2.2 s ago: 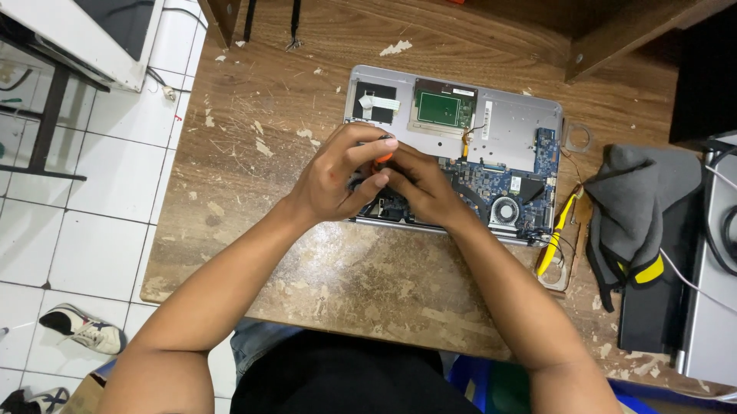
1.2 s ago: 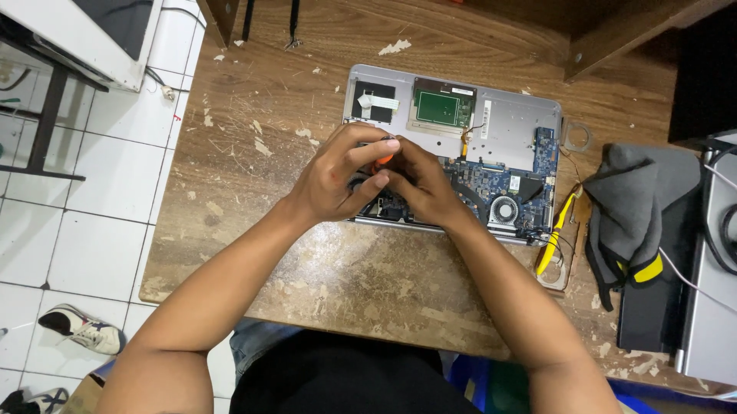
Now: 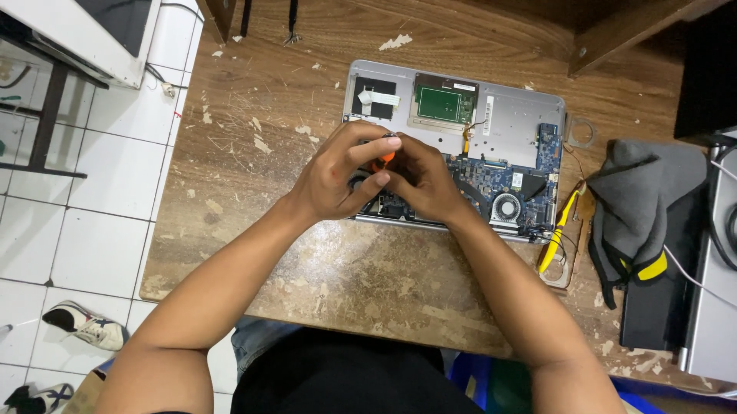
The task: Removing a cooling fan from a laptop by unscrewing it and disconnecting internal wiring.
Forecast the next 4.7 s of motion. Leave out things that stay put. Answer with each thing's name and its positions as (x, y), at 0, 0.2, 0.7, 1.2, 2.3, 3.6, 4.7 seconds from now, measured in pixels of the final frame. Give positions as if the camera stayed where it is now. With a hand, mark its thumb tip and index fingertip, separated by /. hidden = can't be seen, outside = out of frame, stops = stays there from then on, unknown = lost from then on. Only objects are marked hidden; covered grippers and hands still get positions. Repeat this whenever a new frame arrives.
orange and black screwdriver: (387, 156) (387, 156) (386, 157) (392, 138) (401, 148) (395, 155) (396, 149)
left hand: (386, 178)/(399, 141) (385, 180)/(398, 141) (383, 178)/(399, 141) (352, 148)/(338, 148) (365, 172)/(354, 158) stops
right hand: (376, 175)/(376, 162) (375, 172)/(383, 159) (373, 171)/(382, 158) (388, 161)/(419, 109) (383, 162)/(420, 129) (385, 168)/(412, 135) (382, 165)/(417, 124)

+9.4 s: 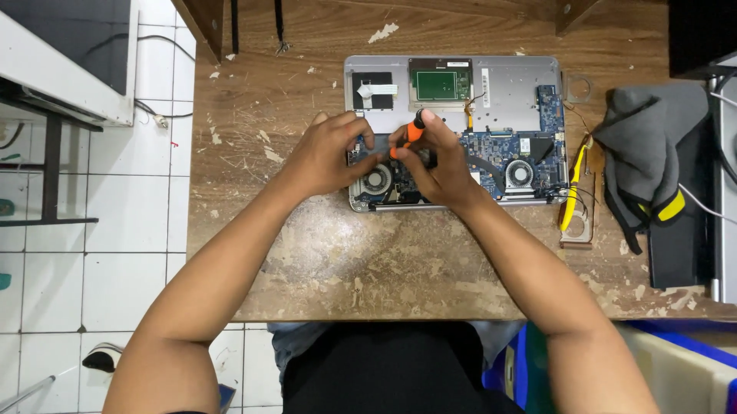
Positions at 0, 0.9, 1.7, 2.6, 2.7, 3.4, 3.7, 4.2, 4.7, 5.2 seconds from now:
orange and black screwdriver: (411, 135) (409, 137) (413, 131) (412, 134) (419, 129) (440, 117) (438, 116) (437, 118) (441, 112) (443, 109)
left hand: (378, 160)/(369, 149) (376, 161)/(368, 150) (376, 162)/(370, 150) (376, 162)/(370, 149) (376, 160)/(369, 149) (388, 171)/(384, 152) (388, 172)/(383, 157) (394, 172)/(384, 157) (390, 159)/(389, 141) (392, 161)/(389, 146)
right hand: (400, 151)/(424, 109) (398, 156)/(427, 113) (397, 151)/(427, 104) (403, 152)/(430, 110) (409, 146)/(445, 104) (422, 130)/(481, 79) (421, 129)/(477, 79) (420, 130)/(475, 83) (426, 119)/(484, 76) (427, 118)/(484, 75)

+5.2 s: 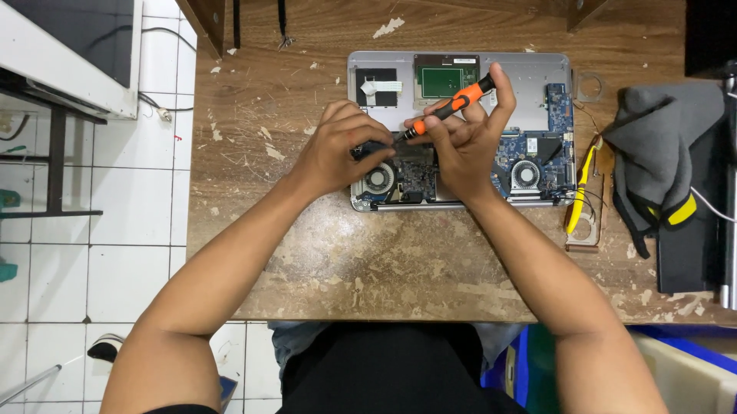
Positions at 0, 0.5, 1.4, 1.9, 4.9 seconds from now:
orange and black screwdriver: (448, 108) (447, 109) (448, 110) (447, 108) (426, 125)
left hand: (395, 160)/(392, 145) (394, 153)/(393, 146) (395, 156)/(394, 144) (380, 125)/(380, 124) unknown
right hand: (431, 117)/(491, 73) (431, 117)/(492, 72) (429, 120)/(489, 73) (424, 122)/(492, 70) (404, 140)/(456, 86)

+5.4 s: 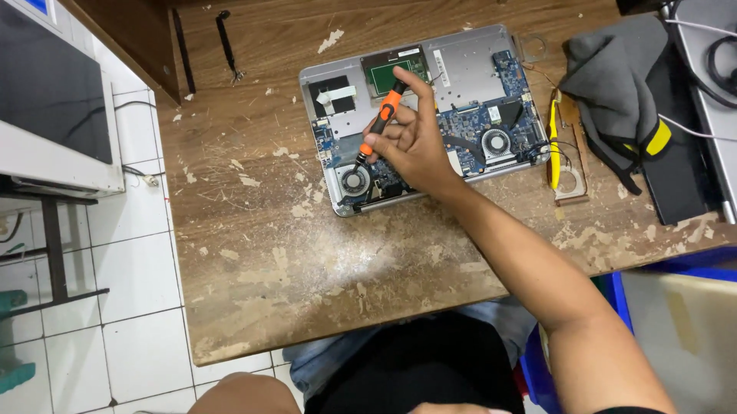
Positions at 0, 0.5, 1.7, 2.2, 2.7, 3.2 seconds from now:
orange and black screwdriver: (382, 118) (380, 126) (373, 162) (356, 174) (365, 173) (347, 183)
right hand: (368, 138)/(397, 73) (367, 145)/(396, 85) (363, 180)/(389, 134) (347, 194)/(356, 157) (352, 191)/(372, 149) (342, 197)/(347, 168)

